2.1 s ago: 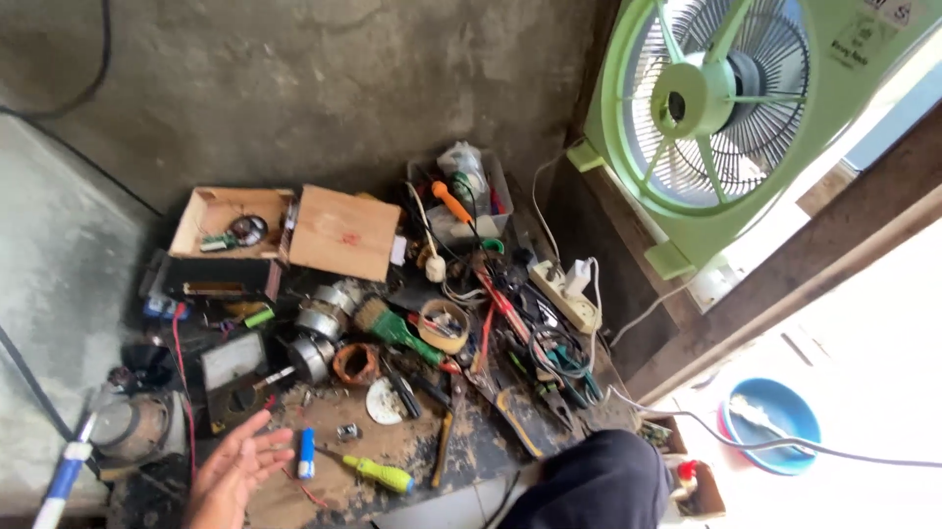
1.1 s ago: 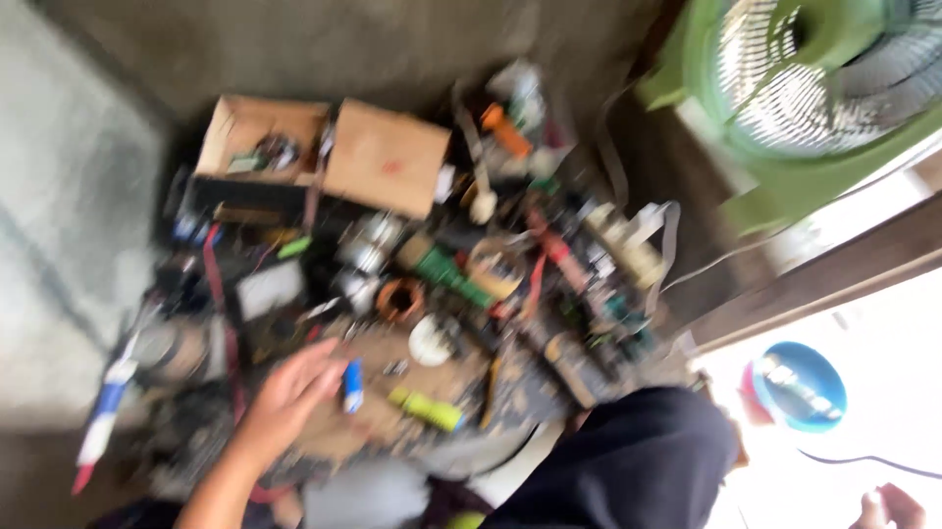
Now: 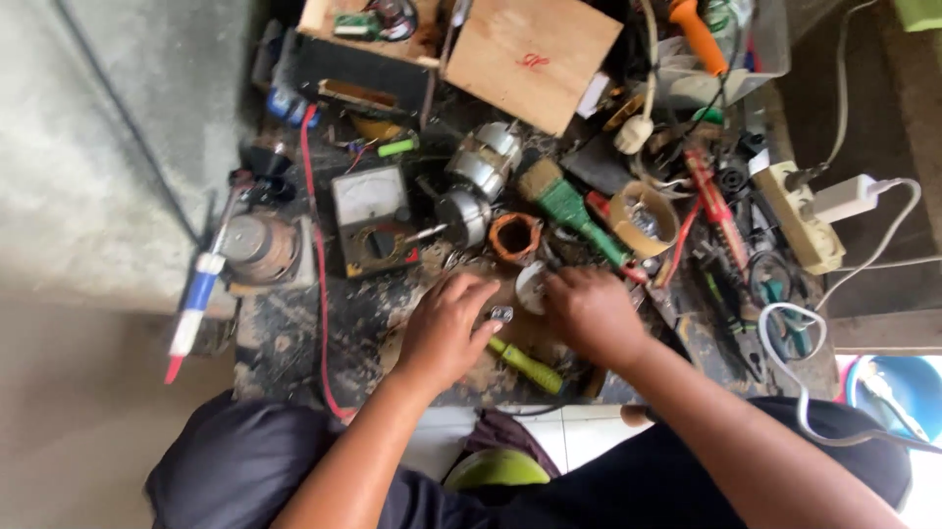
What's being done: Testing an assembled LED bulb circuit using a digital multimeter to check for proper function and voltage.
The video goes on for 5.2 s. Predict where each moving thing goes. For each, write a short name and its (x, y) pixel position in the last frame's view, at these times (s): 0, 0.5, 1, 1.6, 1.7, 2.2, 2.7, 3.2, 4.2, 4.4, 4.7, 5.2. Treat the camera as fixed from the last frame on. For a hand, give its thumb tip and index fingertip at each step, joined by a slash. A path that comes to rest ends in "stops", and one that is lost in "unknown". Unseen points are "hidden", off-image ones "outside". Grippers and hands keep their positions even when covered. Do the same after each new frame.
plywood panel with one black side: (530, 56) (530, 56) (530, 56) (530, 56) (530, 56) (541, 31) outside (390, 1) (386, 30) stops
roll of masking tape: (643, 219) (643, 219) (643, 219) (699, 196) (691, 199) (694, 200) (692, 205) (683, 205) hidden hidden hidden hidden
left hand: (493, 326)/(496, 287) (485, 304)/(483, 285) (482, 311)/(481, 289) (491, 286)/(491, 266) (517, 254)/(521, 231) (579, 109)/(580, 107) (541, 3)/outside (372, 62)/(357, 29) (377, 250)/(373, 219) (389, 236)/(376, 201) (380, 224)/(365, 183) (378, 224)/(365, 188)
right hand: (548, 304)/(545, 289) (546, 319)/(541, 310) (539, 310)/(539, 313) (620, 247)/(628, 215) (620, 248)/(631, 214) (627, 247)/(633, 229) (628, 246)/(626, 231) (604, 253)/(623, 230) (612, 226)/(627, 219) (541, 145)/(561, 145) (523, 123)/(515, 111) (554, 130)/(536, 135)

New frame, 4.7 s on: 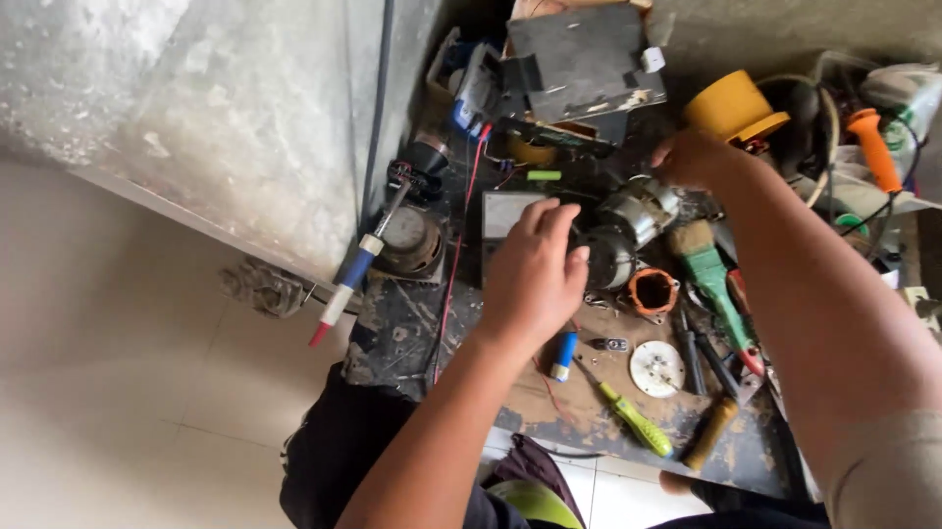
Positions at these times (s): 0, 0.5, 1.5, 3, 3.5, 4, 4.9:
round white LED board: hidden hidden (665, 340) (602, 416) (590, 418) (606, 417) (621, 427)
small cream circuit disc: hidden hidden (679, 332) (609, 408) (605, 418) (650, 367) (650, 369)
left hand: (578, 254)/(574, 212) (588, 257)/(580, 218) (652, 345)/(655, 341) (605, 426)/(604, 413) (579, 420)/(579, 410) (592, 418)/(604, 417) (609, 429)/(609, 426)
right hand: (664, 178)/(656, 165) (687, 191)/(665, 191) (675, 343)/(699, 316) (619, 424)/(623, 401) (613, 436)/(624, 426) (682, 378)/(684, 363) (645, 420)/(642, 429)

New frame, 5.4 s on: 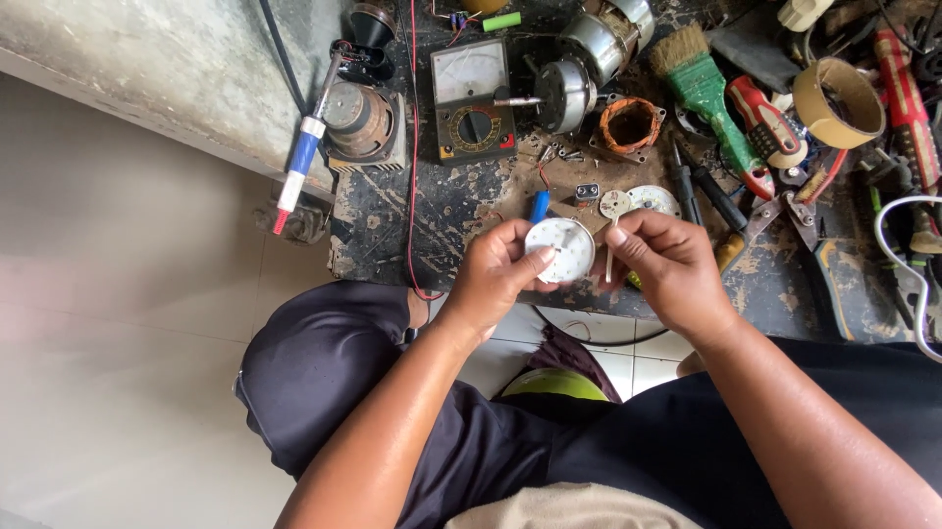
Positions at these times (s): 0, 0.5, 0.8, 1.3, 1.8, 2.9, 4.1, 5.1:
round white LED board: (559, 250) (557, 242) (556, 228) (567, 232) (572, 232) (568, 217) (569, 211) (551, 212)
short thin pale wire: (609, 256) (610, 254) (586, 270) (593, 258) (593, 256) (599, 250) (599, 247) (591, 248)
left hand: (553, 249)/(551, 239) (553, 246)/(546, 233) (554, 234)/(542, 223) (565, 246)/(554, 233) (566, 239)/(560, 233) (555, 210)/(567, 218) (560, 200)/(560, 211) (534, 195)/(542, 197)
right hand: (609, 230)/(604, 251) (609, 237)/(612, 238) (580, 263)/(581, 260) (587, 246)/(590, 247) (588, 242)/(589, 251) (598, 231)/(594, 239) (596, 226)/(591, 231) (582, 234)/(576, 231)

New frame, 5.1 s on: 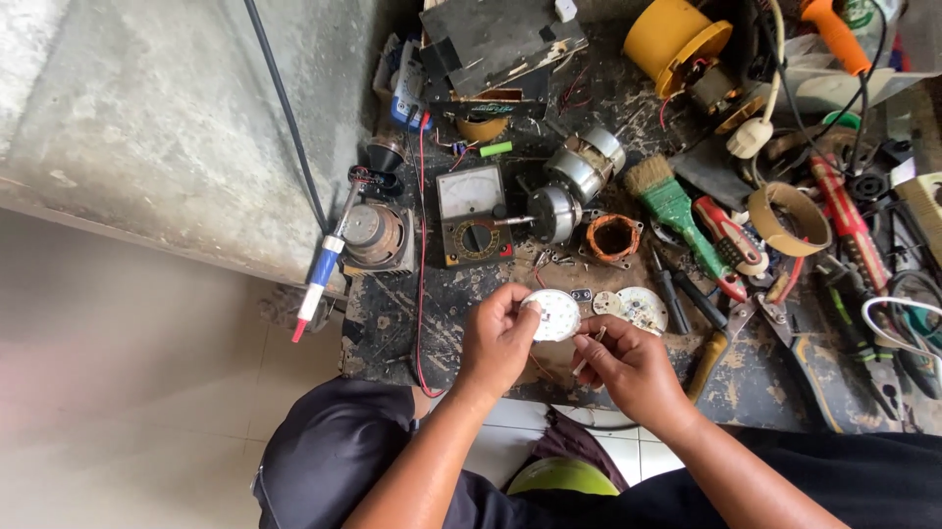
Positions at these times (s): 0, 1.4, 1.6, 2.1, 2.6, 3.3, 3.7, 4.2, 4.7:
round white LED board: (549, 314) (529, 316) (531, 319) (536, 328) (505, 352) (542, 365) stops
red test probe with lead: (422, 262) (422, 262) (422, 262) (422, 262) (422, 262) (422, 262) (423, 249) (453, 282) (437, 348)
black test probe with lead: hidden hidden hidden hidden hidden (412, 361) (422, 380) (435, 407) (412, 379)
left hand: (534, 306)/(541, 307) (509, 303)/(516, 306) (515, 308)/(521, 321) (520, 319)/(521, 322) (499, 337)/(502, 330) (504, 326)/(504, 330) (441, 288)/(418, 274) (426, 283)/(431, 278) (441, 219)/(425, 196)

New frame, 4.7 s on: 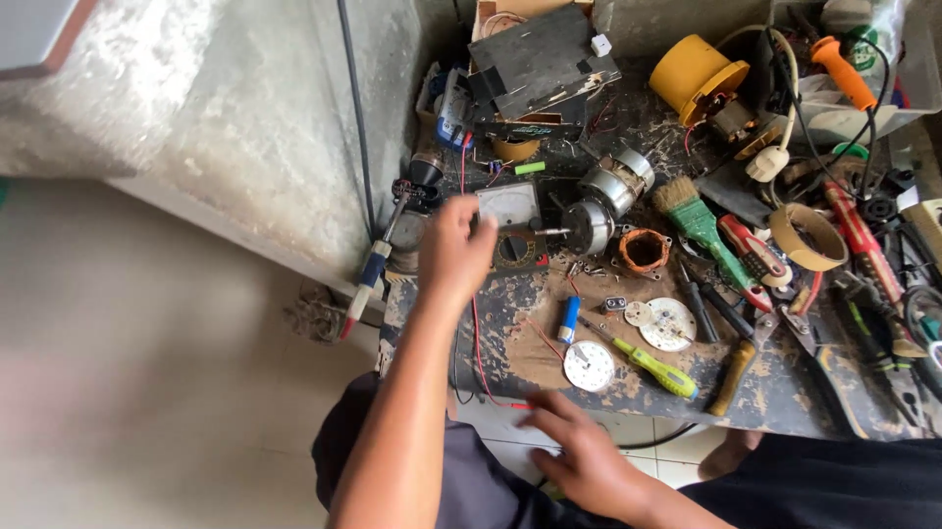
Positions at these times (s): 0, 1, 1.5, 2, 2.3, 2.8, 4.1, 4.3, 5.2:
blue digital multimeter: (453, 113) (434, 91) (526, 226) (537, 296) (521, 299) (530, 310) (536, 353) (535, 332) (506, 304)
red test probe with lead: (478, 345) (468, 261) (494, 368) (520, 376) (533, 381) (534, 399) (517, 448) (518, 436) (476, 467)
black test probe with lead: (455, 375) (458, 290) (479, 391) hidden hidden hidden (495, 440) (492, 427) (495, 409)
left hand: (492, 222)/(475, 201) (427, 112)/(418, 109) (493, 267)/(484, 227) (519, 344)/(504, 305) (508, 345)/(490, 309) (512, 357)/(496, 321) (503, 364)/(517, 322) (494, 362)/(503, 318) (493, 350)/(482, 297)
right hand: (532, 449)/(518, 428) (466, 357)/(454, 339) (542, 301)/(544, 280) (532, 334)/(554, 314) (529, 327)/(522, 319) (534, 341)/(541, 337) (547, 352)/(525, 369) (552, 353)/(534, 340) (516, 353)/(540, 322)

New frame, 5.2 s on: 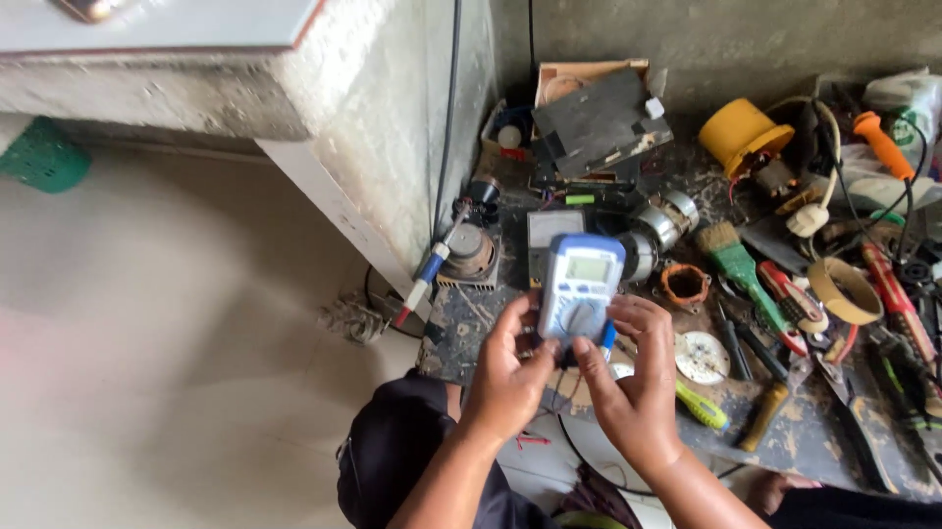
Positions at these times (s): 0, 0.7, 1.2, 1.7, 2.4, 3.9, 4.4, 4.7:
blue digital multimeter: (578, 295) (514, 295) (494, 333) stops
red test probe with lead: (534, 439) (568, 444) hidden hidden (614, 502) (637, 438) (599, 375) (602, 380)
black test probe with lead: (556, 389) (546, 438) hidden hidden (598, 483) (626, 423) (702, 457) (660, 416)
left hand: (557, 339)/(550, 292) (507, 334)/(494, 304) (485, 354)/(467, 334) (482, 353)/(473, 325) (641, 476)/(660, 467) (638, 436)/(655, 423) (608, 378)/(610, 368) (613, 384)/(610, 377)
right hand: (580, 343)/(605, 317) (587, 516)/(569, 505) unknown

